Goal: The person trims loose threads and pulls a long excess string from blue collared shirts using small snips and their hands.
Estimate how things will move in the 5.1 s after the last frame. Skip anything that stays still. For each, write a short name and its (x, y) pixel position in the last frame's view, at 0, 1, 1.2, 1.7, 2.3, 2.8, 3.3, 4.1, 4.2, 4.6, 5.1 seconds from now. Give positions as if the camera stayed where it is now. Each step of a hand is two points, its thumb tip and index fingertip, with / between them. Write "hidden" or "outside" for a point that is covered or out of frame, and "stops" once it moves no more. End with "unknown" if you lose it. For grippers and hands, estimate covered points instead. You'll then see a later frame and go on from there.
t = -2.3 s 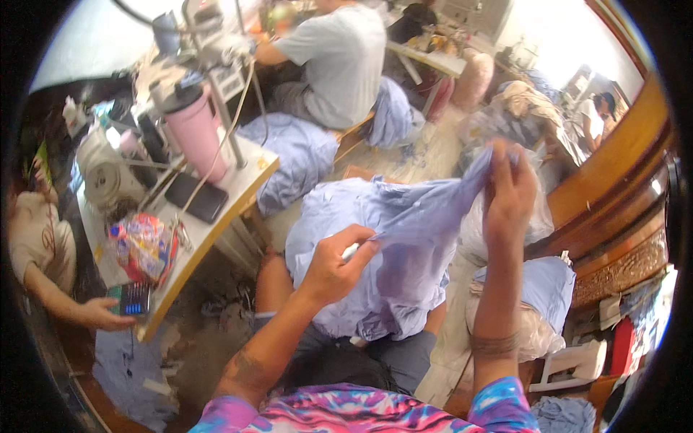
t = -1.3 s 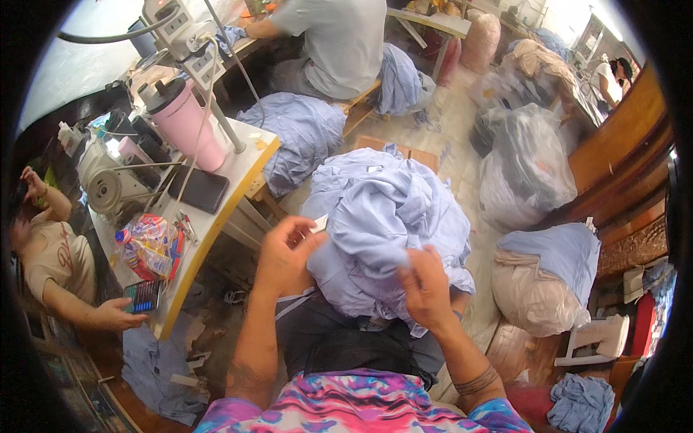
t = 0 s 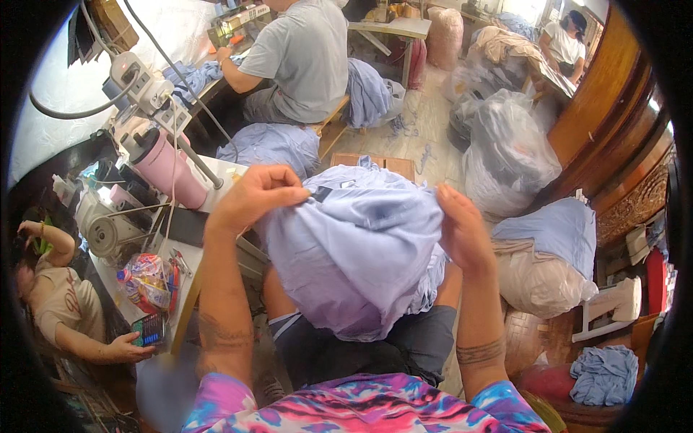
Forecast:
light blue collared shirt with white tag: (355, 249) (363, 255) (366, 255) (365, 259) (368, 264) (360, 257) stops
left hand: (301, 196)/(296, 198) (363, 243)/(362, 233) (361, 233)/(361, 220) (383, 242)/(374, 228) (387, 244)/(384, 236) (381, 257)/(385, 240) (356, 279)/(355, 265) (358, 288)/(370, 276) (358, 290)/(370, 277) (359, 299)/(372, 285) (356, 295)/(357, 281)
right hand: (441, 184)/(425, 200) (421, 217)/(423, 220) (419, 199)/(421, 201) (412, 236)/(433, 212) (419, 234)/(424, 222) (396, 254)/(396, 238) (375, 270)/(374, 257) (385, 281)/(378, 274) (387, 279)/(377, 274) (384, 277)/(376, 278) (374, 293)/(376, 285)

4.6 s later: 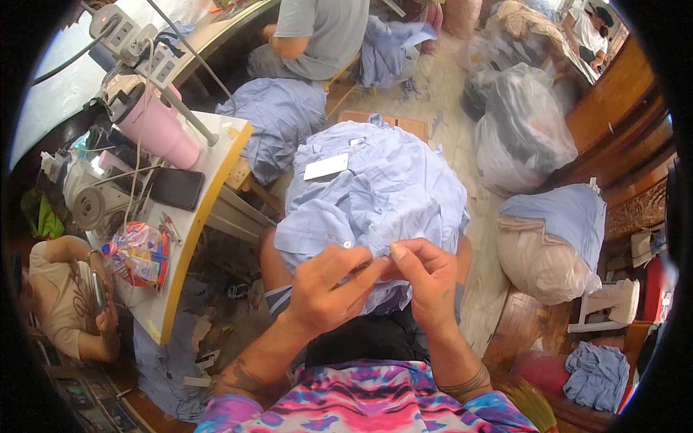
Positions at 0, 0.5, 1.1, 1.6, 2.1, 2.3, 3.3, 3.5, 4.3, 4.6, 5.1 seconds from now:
light blue collared shirt with white tag: (366, 225) (366, 222) (362, 226) (360, 231) (358, 229) (361, 226) (357, 238) (343, 227) (341, 219) (337, 222) (343, 218)
left hand: (366, 274)/(383, 259) (364, 271)/(365, 254) (353, 267)/(357, 257) (349, 281)/(355, 268) (348, 280)/(355, 270) (346, 277)/(355, 271) (375, 259)/(373, 258) (372, 255)/(369, 256) (372, 255)/(370, 260) (372, 258)/(371, 261) (374, 263)/(373, 266)
right hand: (396, 250)/(387, 250) (384, 269)/(387, 259) (379, 276)/(380, 267) (376, 281)/(376, 272) (374, 276)/(373, 273) (373, 275)/(372, 273) (385, 254)/(380, 247) (381, 246)/(371, 243) (387, 247)/(381, 253) (380, 251)/(377, 254) (394, 246)/(382, 246)

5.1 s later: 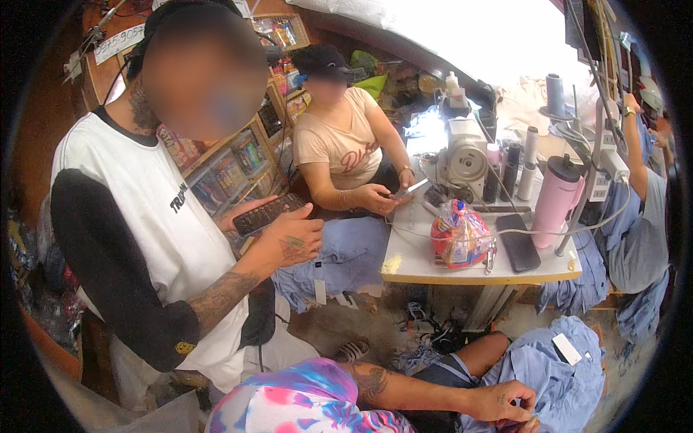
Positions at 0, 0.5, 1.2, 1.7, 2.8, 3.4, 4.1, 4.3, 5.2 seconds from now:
light blue collared shirt with white tag: (545, 381) (545, 380) (543, 389) (547, 401) (537, 388) (544, 396) (545, 389) stops
small red-handled thread snips: (491, 255) (491, 255) (491, 255) (491, 255) (491, 255) (486, 263) (511, 393) (514, 402) (511, 400)
left hand: (526, 420)/(519, 420) (513, 432)/(510, 426) (511, 416)/(504, 419) (505, 427)/(494, 431) (516, 293)/(514, 283) (473, 269)/(476, 259) (505, 402)/(521, 397) (508, 410)/(525, 402) (502, 416)/(523, 400)
right hand: (527, 426)/(521, 418) (514, 432)/(519, 426) (513, 425)/(500, 429) outside (515, 424)/(505, 430) (524, 431)/(515, 424) (524, 420)/(511, 418) (525, 426)/(514, 422) (524, 417)/(514, 414)

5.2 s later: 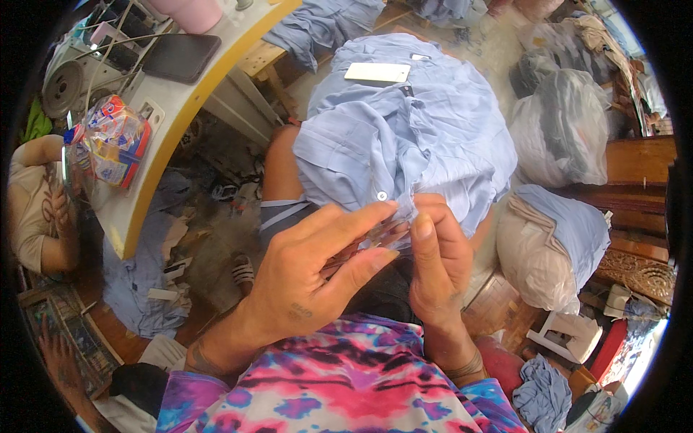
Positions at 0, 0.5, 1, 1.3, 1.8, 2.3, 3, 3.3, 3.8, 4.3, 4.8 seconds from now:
light blue collared shirt with white tag: (401, 157) (398, 156) (397, 154) (397, 154) (398, 154) (389, 155) (401, 156) (397, 152) (393, 147) (392, 150) (424, 160)
small red-handled thread snips: (363, 242) (356, 234) (347, 233) (342, 231) (337, 225) (331, 208) (328, 187) (343, 219) (336, 188) (329, 188) (375, 197)
left hand: (384, 257)/(387, 207) (372, 249)/(375, 205) (361, 246)/(365, 203) (363, 244)/(361, 200) (357, 234)/(356, 210) (371, 207)/(368, 190) (374, 203)/(362, 194) (380, 230)/(373, 220) (364, 204)/(369, 207) (366, 193)/(363, 192) (403, 204)/(403, 219)
right hand: (421, 222)/(401, 227) (410, 219)/(390, 223) (401, 215)/(381, 220) (389, 214)/(379, 217) (379, 216)/(383, 209) (395, 209)/(385, 217) (413, 222)/(399, 237) (402, 218)/(394, 228) (408, 212)/(398, 228) (401, 215)/(388, 228) (405, 245)/(422, 240)

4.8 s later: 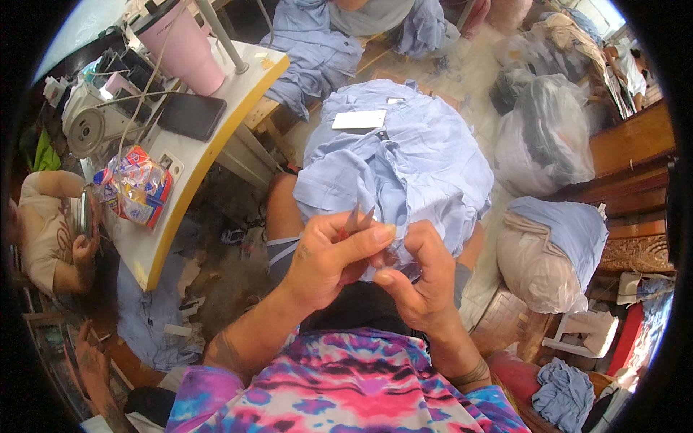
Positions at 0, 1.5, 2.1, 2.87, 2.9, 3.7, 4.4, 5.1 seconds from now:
light blue collared shirt with white tag: (390, 193) (389, 197) (397, 202) (396, 212) (397, 217) (381, 224) (383, 217) (400, 230)
small red-handled thread snips: (355, 225) (310, 190) (297, 162) (171, 144) (172, 147) (194, 216) (323, 280) (299, 283)
long thin blue fabric strip: hidden (378, 223) (410, 200) (429, 162) (429, 170) (385, 223) (394, 256) (435, 273)
left hand: (377, 228)/(380, 240) (334, 184)/(345, 193) (338, 178)/(344, 201) (191, 133)/(205, 152) (192, 136)/(208, 154) (213, 210)/(218, 214) (355, 285)/(345, 272) (301, 235)/(311, 270)
right hand: (382, 259)/(397, 254) (418, 231)/(415, 240) (510, 190)/(499, 208) (599, 159)/(592, 181) (597, 159)/(591, 183) (541, 203)/(540, 209) (455, 266)/(452, 252) (568, 187)/(547, 233)

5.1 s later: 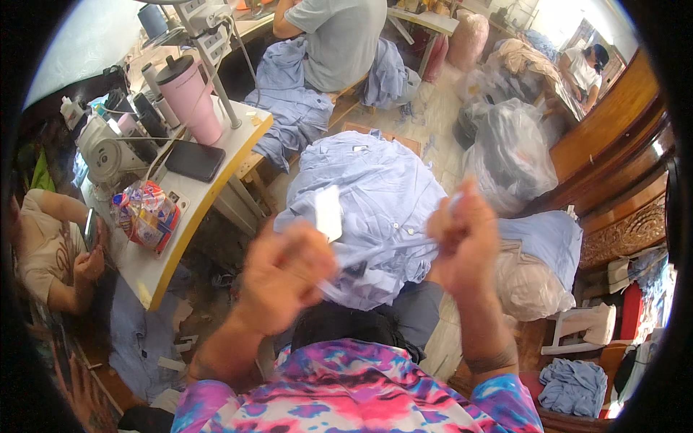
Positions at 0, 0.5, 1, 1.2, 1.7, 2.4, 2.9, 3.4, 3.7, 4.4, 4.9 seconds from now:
light blue collared shirt with white tag: (368, 244) (359, 243) (368, 239) (369, 231) (369, 231) (369, 231) (365, 241) (416, 171) (416, 164) (325, 81) (285, 104)
small red-handled thread snips: (292, 258) (173, 200) (144, 236) (126, 273) (216, 235) (247, 209) (267, 194) (269, 115) (275, 60) (285, 266) (291, 249)
long thin blue fabric strip: (384, 247) (352, 212) (361, 216) (216, 285) (252, 226) hidden hidden hidden hidden hidden hidden
left hand: (294, 222)/(300, 251) (193, 191)/(195, 210) (155, 229)/(163, 236) (146, 274)/(153, 278) (226, 233)/(224, 228) (324, 217)/(313, 197) (289, 202)/(287, 190) (236, 135)/(223, 125) (304, 54)/(294, 54) (306, 256)/(304, 256) (307, 245)/(300, 241)
right hand: (483, 177)/(475, 215) (538, 155)/(531, 177) (558, 144)/(554, 157) (573, 144)/(568, 151) (468, 103)/(461, 127) (412, 256)/(430, 262) (409, 303)/(416, 292) (544, 182)/(543, 164) (545, 132)/(539, 115) outside (340, 103)/(345, 99)

